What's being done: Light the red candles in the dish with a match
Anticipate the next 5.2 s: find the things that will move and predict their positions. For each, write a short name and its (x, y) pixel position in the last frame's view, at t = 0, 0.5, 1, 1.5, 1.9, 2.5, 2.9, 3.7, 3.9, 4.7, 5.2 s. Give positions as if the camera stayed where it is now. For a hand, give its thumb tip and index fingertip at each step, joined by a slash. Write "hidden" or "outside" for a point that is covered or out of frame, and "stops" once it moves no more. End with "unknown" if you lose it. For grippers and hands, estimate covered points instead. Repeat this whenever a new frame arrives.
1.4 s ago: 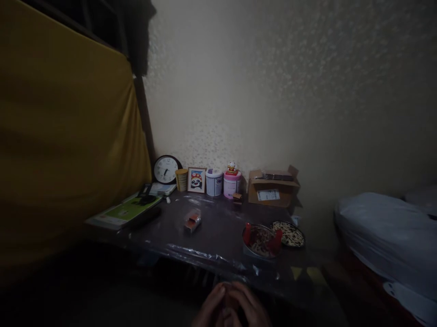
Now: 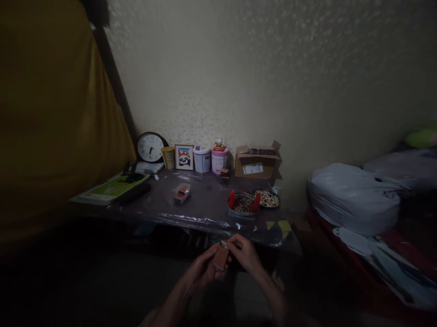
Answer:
small brown matchbox: (221, 256) (220, 262) (218, 261) (218, 261) (218, 260) (217, 259) (216, 256) (216, 248) (215, 248) (215, 250) (219, 246)
left hand: (216, 248)/(225, 246) (219, 252)/(226, 250) (217, 253)/(225, 247) (217, 253)/(225, 251) (216, 253)/(227, 250) (216, 253)/(226, 249) (213, 249)/(222, 242) (210, 244)/(216, 234) (211, 245)/(216, 235) (211, 244)/(218, 241) (212, 244)/(216, 236)
right hand: (227, 242)/(228, 246) (229, 254)/(227, 259) (229, 252)/(227, 255) (226, 249)/(224, 252) (226, 250)/(224, 252) (226, 249)/(224, 251) (231, 237)/(232, 240) (223, 251)/(222, 238) (220, 256)/(220, 238) (219, 257)/(217, 244) (224, 250)/(223, 241)

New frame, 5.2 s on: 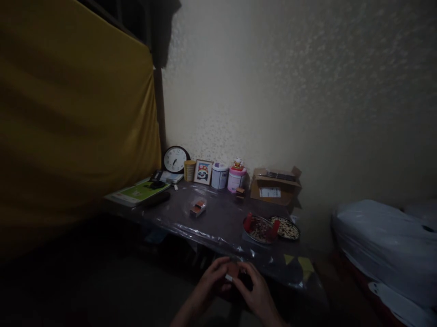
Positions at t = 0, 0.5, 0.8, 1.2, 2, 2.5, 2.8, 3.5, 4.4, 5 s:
left hand: (225, 268)/(229, 260) (229, 277)/(231, 265) (226, 270)/(228, 264) (227, 271)/(231, 266) (227, 271)/(231, 267) (228, 270)/(231, 270) (228, 270)/(231, 270) (229, 270)/(233, 271) (233, 265)/(236, 268) (233, 271)/(235, 272)
right hand: (236, 278)/(236, 267) (236, 278)/(236, 269) (241, 272)/(240, 266) (246, 267)/(243, 267) (244, 271)/(240, 271) (245, 271)/(241, 272) (245, 271)/(242, 272) (245, 271)/(242, 272) (253, 272)/(247, 268) (257, 272)/(252, 272)

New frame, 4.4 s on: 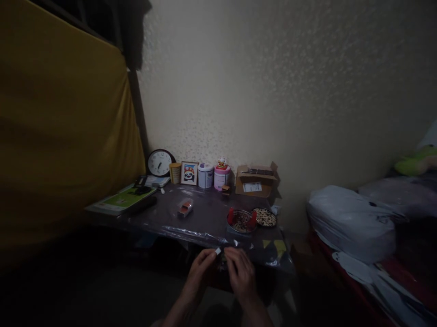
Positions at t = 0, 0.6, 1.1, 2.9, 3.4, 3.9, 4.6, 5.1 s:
small brown matchbox: (217, 255) (217, 259) (217, 258) (194, 274) stops
wooden matchstick: hidden (226, 252) hidden (240, 242) (240, 237) (238, 232) (238, 221) (238, 210)
left hand: (214, 254)/(217, 256) (214, 259)/(217, 259) (213, 258)/(216, 257) (193, 271)/(198, 268) (191, 272)/(196, 271) stops
right hand: (232, 257)/(226, 254) (234, 256)/(230, 257) (234, 261)/(228, 257) (247, 245)/(244, 247) (246, 240)/(243, 243) (243, 235)/(241, 237) (243, 223)/(243, 223) (243, 213)/(243, 213)

